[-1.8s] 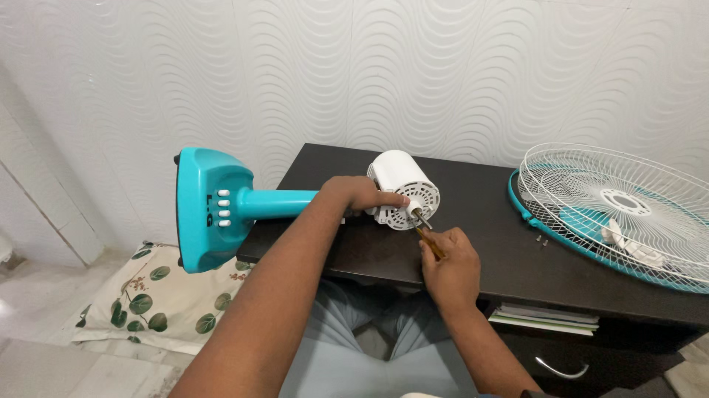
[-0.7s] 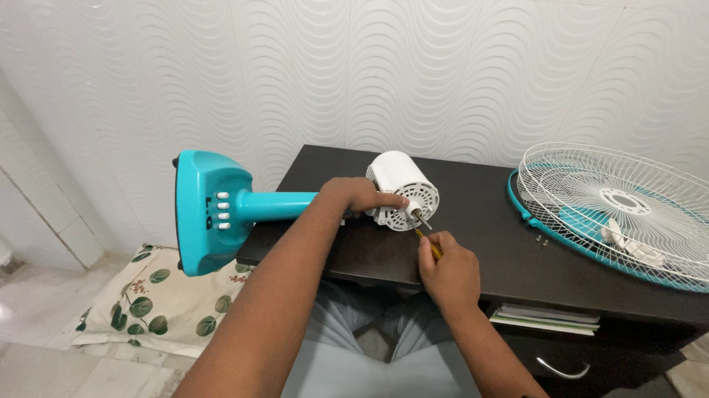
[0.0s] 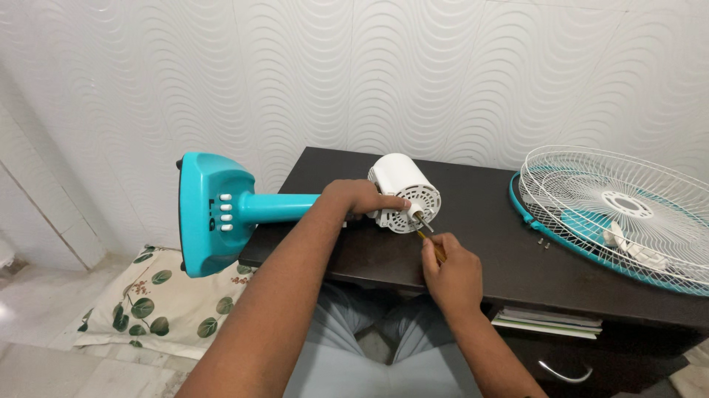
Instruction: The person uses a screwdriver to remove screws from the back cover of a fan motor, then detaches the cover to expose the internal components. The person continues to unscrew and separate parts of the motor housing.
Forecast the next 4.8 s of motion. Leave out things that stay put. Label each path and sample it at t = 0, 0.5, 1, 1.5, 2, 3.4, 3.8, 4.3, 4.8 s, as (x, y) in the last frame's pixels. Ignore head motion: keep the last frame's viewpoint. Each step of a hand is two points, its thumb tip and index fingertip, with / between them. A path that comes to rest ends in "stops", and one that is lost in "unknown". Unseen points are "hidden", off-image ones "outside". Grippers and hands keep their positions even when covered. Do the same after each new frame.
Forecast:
yellow-handled screwdriver: (428, 241) (430, 242) (430, 243) (429, 243) (430, 243) (432, 240) (424, 251) (413, 244) (406, 235)
right hand: (426, 240)/(432, 242) (432, 239)/(437, 246) (427, 244)/(433, 242) (425, 246)/(432, 242) (427, 245)/(433, 241) (428, 240)/(434, 240) (417, 246)/(429, 246) (418, 250)/(425, 244) (409, 226)/(424, 227)

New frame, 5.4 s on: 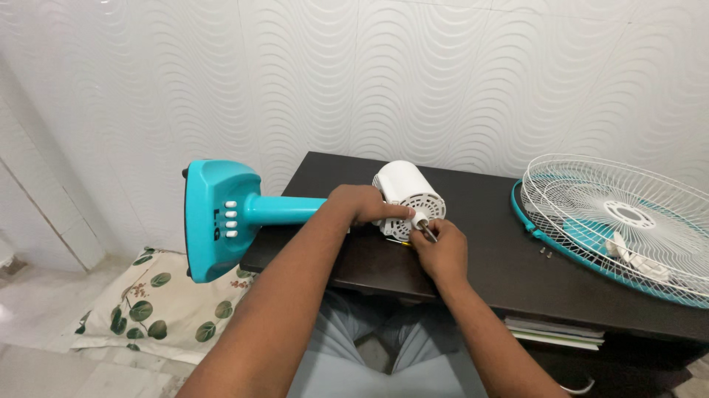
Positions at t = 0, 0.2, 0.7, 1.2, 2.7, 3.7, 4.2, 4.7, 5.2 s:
teal table fan body with white motor: (296, 210) (304, 202) (322, 192) stops
yellow-handled screwdriver: (407, 243) (407, 243) (407, 243) (407, 243) (407, 243) (407, 243) (397, 256) (436, 250) (435, 249)
left hand: (411, 218)/(374, 216) (419, 222)/(383, 214) (435, 224)/(400, 210) (435, 225)/(404, 211) (435, 225)/(397, 214) (434, 222)/(400, 207) (436, 221)/(396, 210) stops
right hand: (414, 232)/(424, 235) (421, 232)/(429, 240) (488, 256)/(491, 259) (575, 272)/(567, 266) (533, 277)/(551, 262) (481, 299)/(491, 282) (409, 276)/(413, 261) (449, 266)/(451, 269) (442, 259)/(442, 268)

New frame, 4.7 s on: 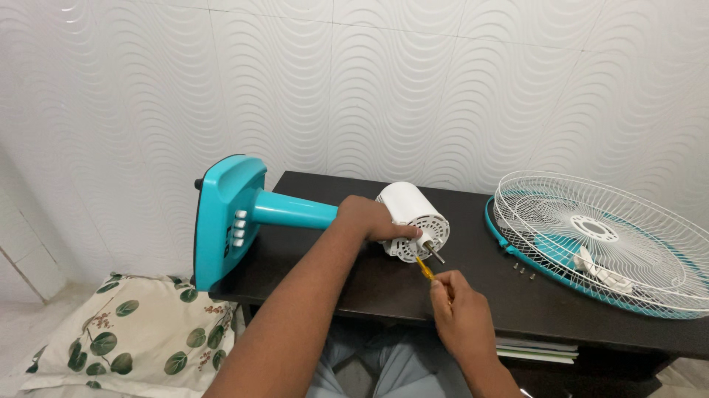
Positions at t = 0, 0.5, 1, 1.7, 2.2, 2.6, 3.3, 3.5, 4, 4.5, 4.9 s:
right hand: (436, 284)/(437, 287) (428, 278)/(428, 287) (425, 276)/(431, 279) (428, 271)/(426, 275) (426, 269)/(431, 265) (421, 270)/(429, 262) (417, 271)/(429, 271) (420, 266)/(429, 275) (426, 263)/(438, 267) (421, 266)/(433, 265) (423, 268)/(430, 265)

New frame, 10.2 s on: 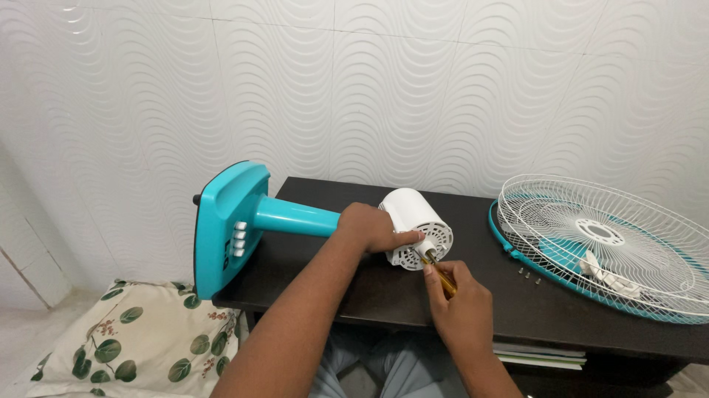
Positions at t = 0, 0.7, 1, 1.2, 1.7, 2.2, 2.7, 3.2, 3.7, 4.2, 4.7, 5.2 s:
yellow-handled screwdriver: (436, 272) (436, 274) (433, 273) (438, 273) (435, 272) (435, 276) (407, 289) (417, 287) stops
right hand: (428, 269)/(439, 272) (428, 270)/(435, 277) (426, 273)/(433, 265) (428, 269)/(439, 269) (425, 270)/(433, 263) (427, 274)/(426, 260) (411, 296)/(414, 284) (407, 294)/(418, 280) (417, 257)/(423, 245) (411, 257)/(420, 245) (412, 255)/(420, 247) (415, 255)/(421, 251)

